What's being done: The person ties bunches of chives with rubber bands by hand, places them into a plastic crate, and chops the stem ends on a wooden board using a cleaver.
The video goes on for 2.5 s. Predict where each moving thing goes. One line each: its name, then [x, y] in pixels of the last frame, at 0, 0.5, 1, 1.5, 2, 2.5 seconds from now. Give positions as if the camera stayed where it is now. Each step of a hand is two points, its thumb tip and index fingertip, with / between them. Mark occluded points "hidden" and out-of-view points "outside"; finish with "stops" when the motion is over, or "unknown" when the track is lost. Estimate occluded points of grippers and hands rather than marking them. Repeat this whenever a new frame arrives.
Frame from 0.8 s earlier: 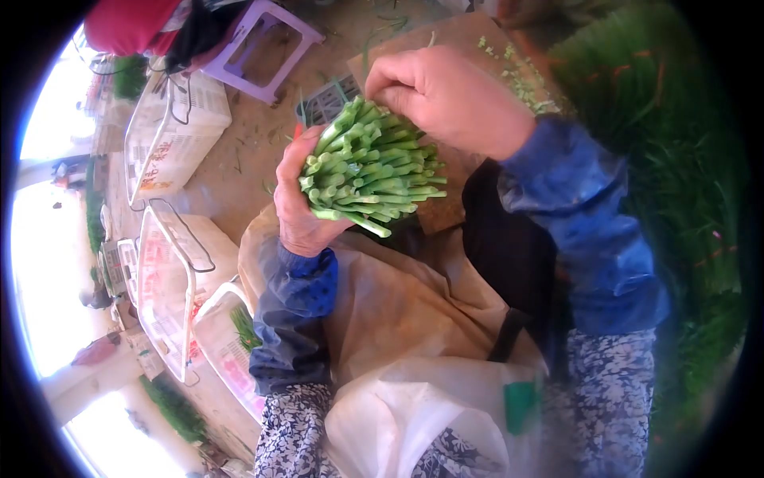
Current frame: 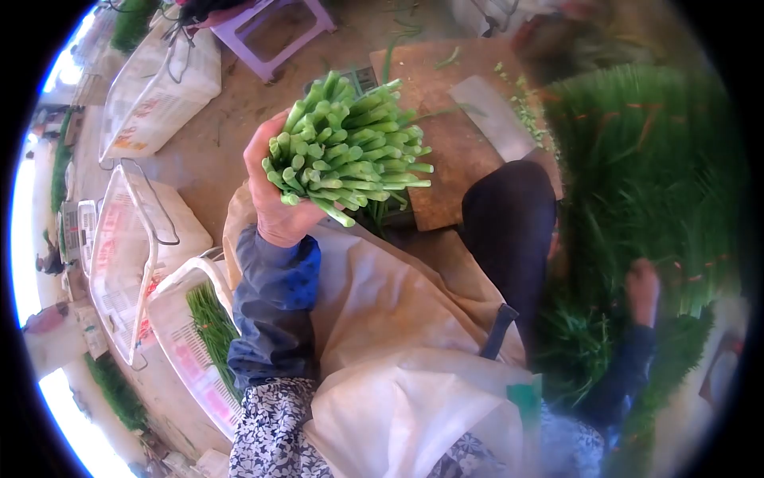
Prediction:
bunch of green chives with red rubber band: [346, 149] [333, 151] [300, 140] [244, 148] [195, 146] [219, 249]
left hand: [344, 188]/[278, 116] [347, 198]/[277, 119] [349, 177]/[261, 103] [303, 178]/[181, 129] [253, 141]/[165, 100] [187, 299]/[174, 267]
right hand: [640, 266]/[643, 256] [376, 121]/[372, 115] [308, 177]/[335, 94] [284, 75]/[254, 79] [137, 133]/[140, 75] [295, 256]/[212, 205]

